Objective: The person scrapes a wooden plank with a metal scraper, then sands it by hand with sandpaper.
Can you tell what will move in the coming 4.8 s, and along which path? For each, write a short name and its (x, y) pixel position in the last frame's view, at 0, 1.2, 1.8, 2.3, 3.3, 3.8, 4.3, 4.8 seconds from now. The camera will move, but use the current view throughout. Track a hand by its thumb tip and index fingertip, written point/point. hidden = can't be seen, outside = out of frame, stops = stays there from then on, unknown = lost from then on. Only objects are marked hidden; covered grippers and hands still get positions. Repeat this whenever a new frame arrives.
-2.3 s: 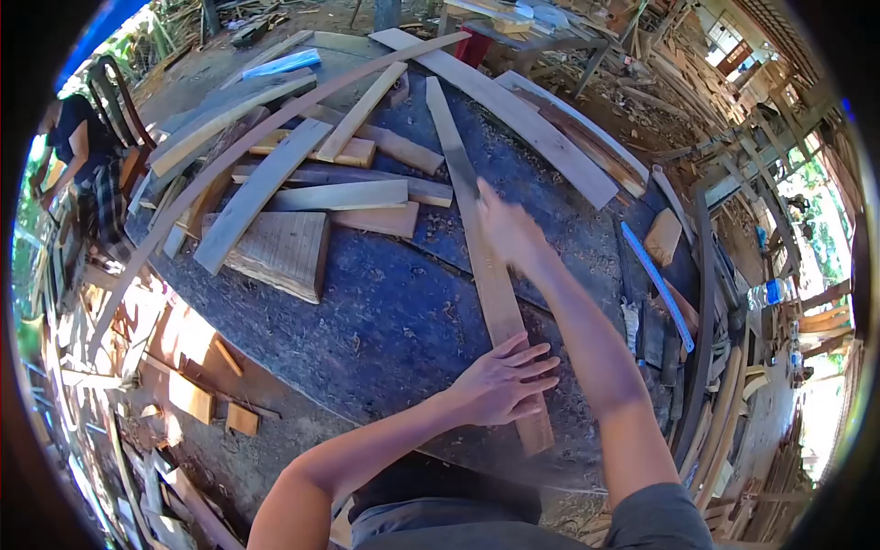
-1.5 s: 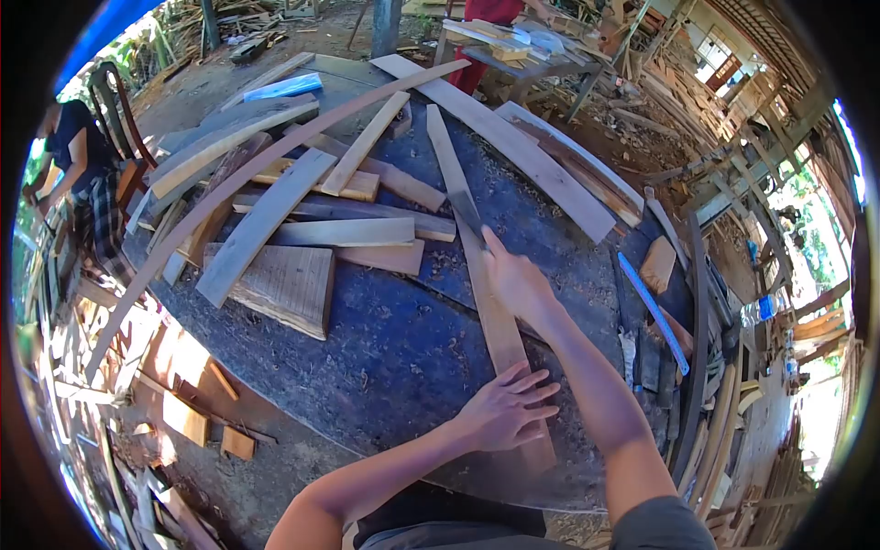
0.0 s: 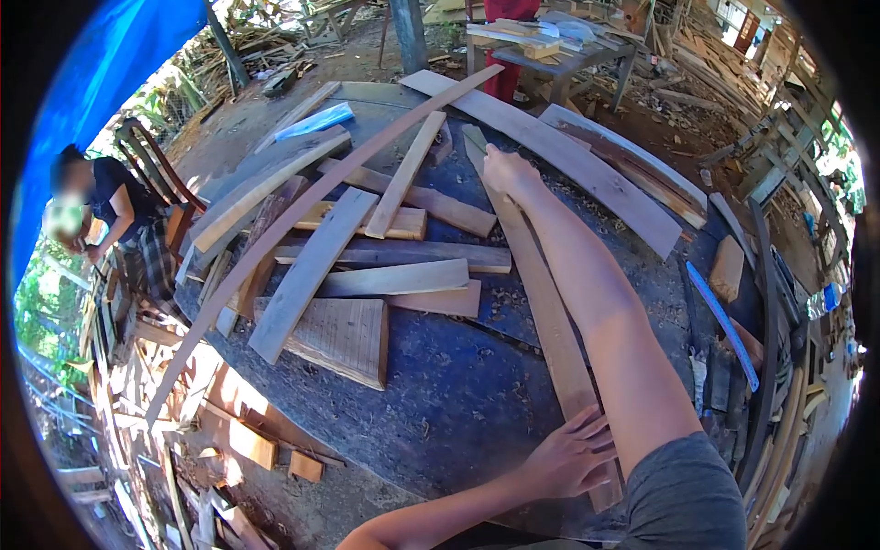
metal scraper with blue blade: (484, 147) (572, 335) (614, 486) (618, 501) (608, 456) (610, 460) (620, 476) (627, 474)
right hand: (488, 163)/(490, 155) (585, 365)/(584, 327) (616, 525)/(628, 492) (623, 539)/(635, 509) (612, 498)/(624, 465) (615, 503)/(628, 470) (624, 516)/(636, 482) (628, 516)/(643, 481)

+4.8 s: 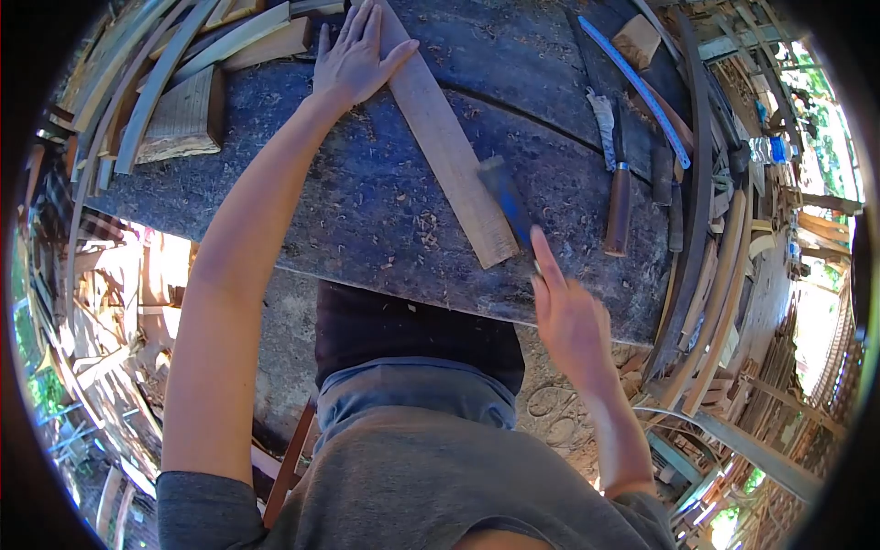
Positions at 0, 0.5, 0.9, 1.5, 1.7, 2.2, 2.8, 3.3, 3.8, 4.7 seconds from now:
metal scraper with blue blade: (517, 214) (512, 219) (495, 239) (499, 248) (469, 191) (487, 195) (489, 198) (505, 233) (501, 209) (513, 288)
right hand: (533, 280)/(541, 226) (528, 289)/(537, 236) (514, 303)/(521, 251) (521, 312)/(524, 258) (495, 257)/(497, 199) (515, 263)/(515, 205) (514, 265)/(514, 208) (526, 300)/(534, 244) (517, 277)/(522, 223) (536, 352)/(540, 304)

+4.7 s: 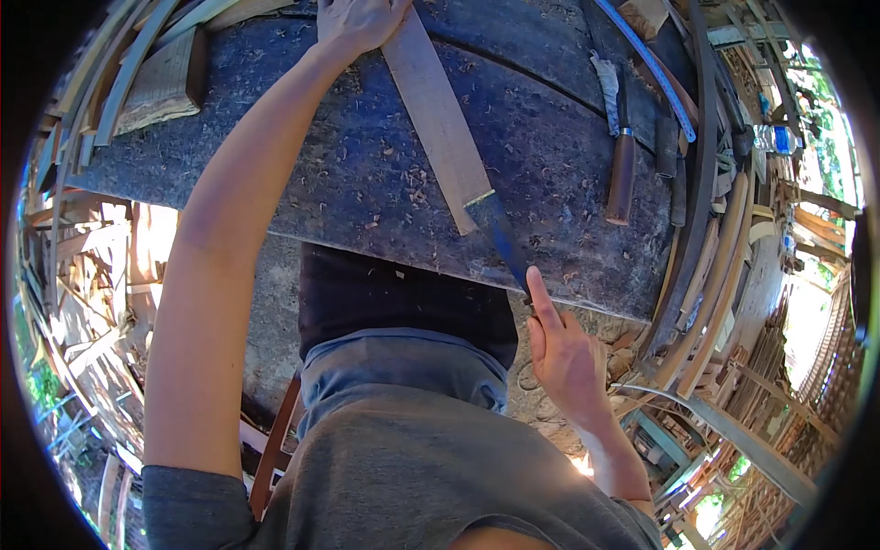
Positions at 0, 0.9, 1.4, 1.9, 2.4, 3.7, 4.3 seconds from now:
metal scraper with blue blade: (509, 252) (501, 226) (483, 168) (465, 112) (503, 209) (508, 242) (503, 261)
right hand: (532, 323)/(538, 269) (521, 292)/(527, 241) (504, 240)/(513, 185) (488, 172)/(495, 120) (520, 279)/(530, 224) (524, 305)/(530, 259) (518, 318)/(525, 272)

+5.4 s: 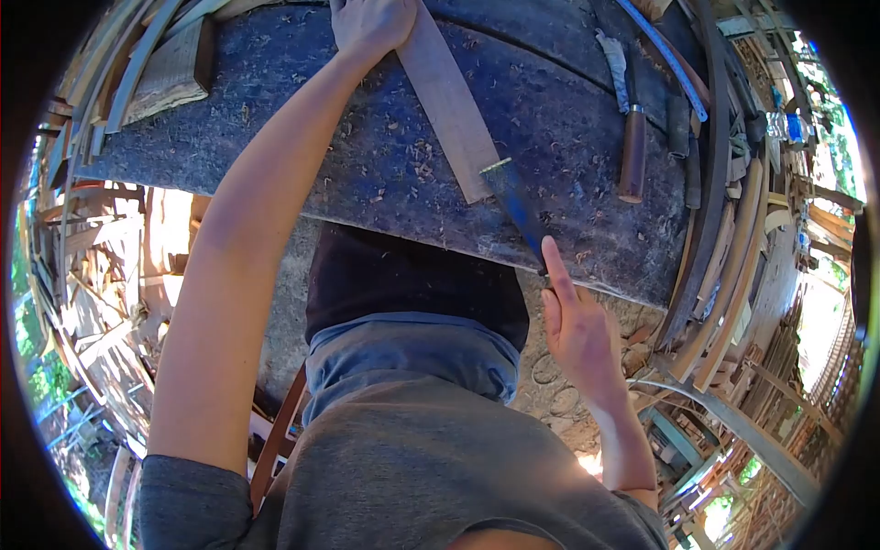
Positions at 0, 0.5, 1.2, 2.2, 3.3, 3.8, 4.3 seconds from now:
metal scraper with blue blade: (527, 223) (523, 195) (511, 186) (514, 190) (486, 135) (453, 57) (456, 42)
right hand: (542, 292)/(551, 237) (539, 265)/(546, 208) (532, 265)/(541, 205) (531, 260)/(538, 202) (511, 207)/(510, 147) (483, 117)/(484, 64) (481, 112)/(486, 62)

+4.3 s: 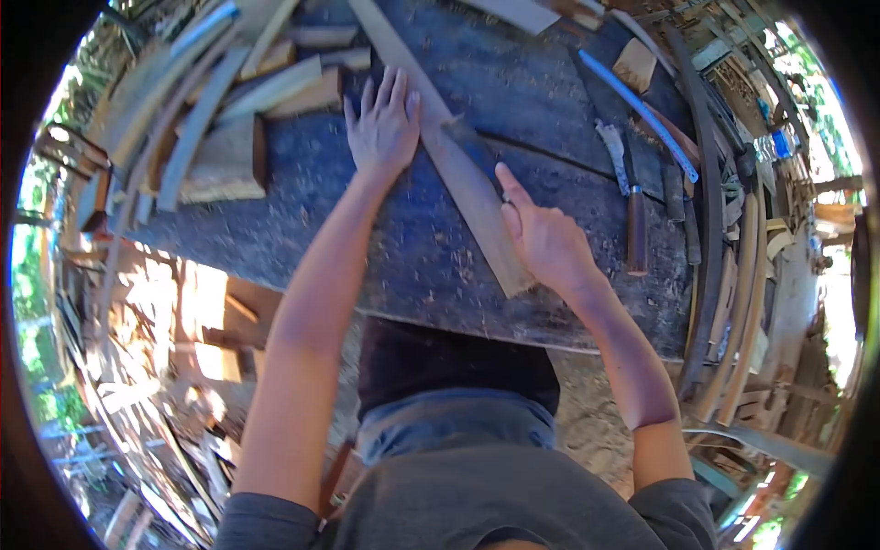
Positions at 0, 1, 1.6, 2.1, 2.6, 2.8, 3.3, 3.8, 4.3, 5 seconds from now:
metal scraper with blue blade: (484, 159) (546, 317) (548, 317) (550, 311) (552, 319) (544, 301) (544, 283) (538, 264) (518, 229) (537, 291)
right hand: (509, 221)/(509, 175) (567, 376)/(569, 328) (572, 376)/(575, 329) (571, 370)/(576, 325) (570, 375)/(577, 333) (565, 360)/(570, 316) (563, 343)/(568, 295) (560, 325)/(561, 276) (542, 293)/(541, 243) (551, 351)/(554, 305)

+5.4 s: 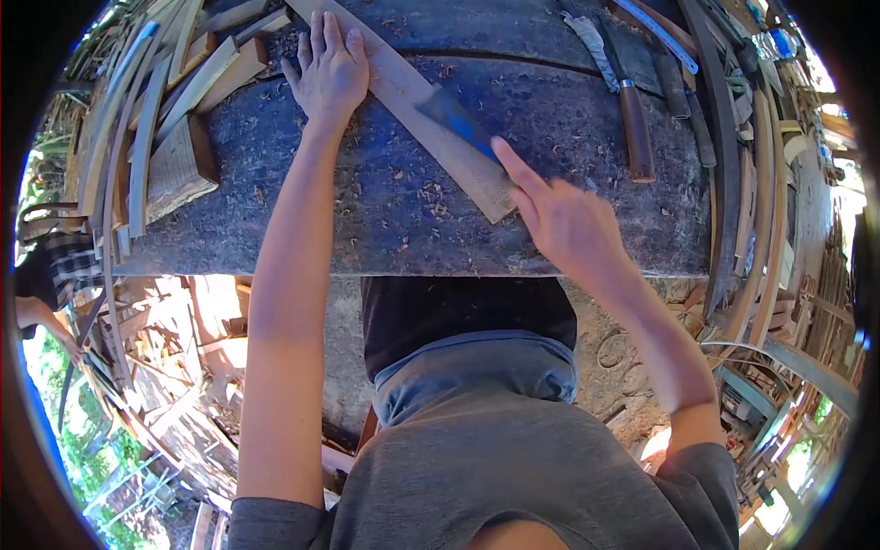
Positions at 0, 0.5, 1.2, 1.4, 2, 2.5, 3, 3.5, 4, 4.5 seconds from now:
metal scraper with blue blade: (473, 135) (542, 228) (519, 192) (479, 142) (481, 142) (534, 240) (441, 122) (390, 53) (365, 29) (337, 7)
left hand: (352, 34)/(326, 10) (354, 33)/(325, 10) (326, 24)/outside (326, 25)/outside (329, 27)/(302, 4) (325, 28)/(303, 3) (318, 28)/(299, 6) (300, 41)/(304, 3) (303, 43)/(303, 6) (303, 43)/(298, 10)
right hand: (513, 197)/(500, 141) (581, 292)/(576, 236) (555, 253)/(545, 198) (528, 203)/(510, 145) (528, 210)/(512, 150) (562, 298)/(557, 245) (491, 185)/(471, 128) (437, 97)/(424, 55) (404, 70)/(395, 31) (362, 33)/(358, 3)

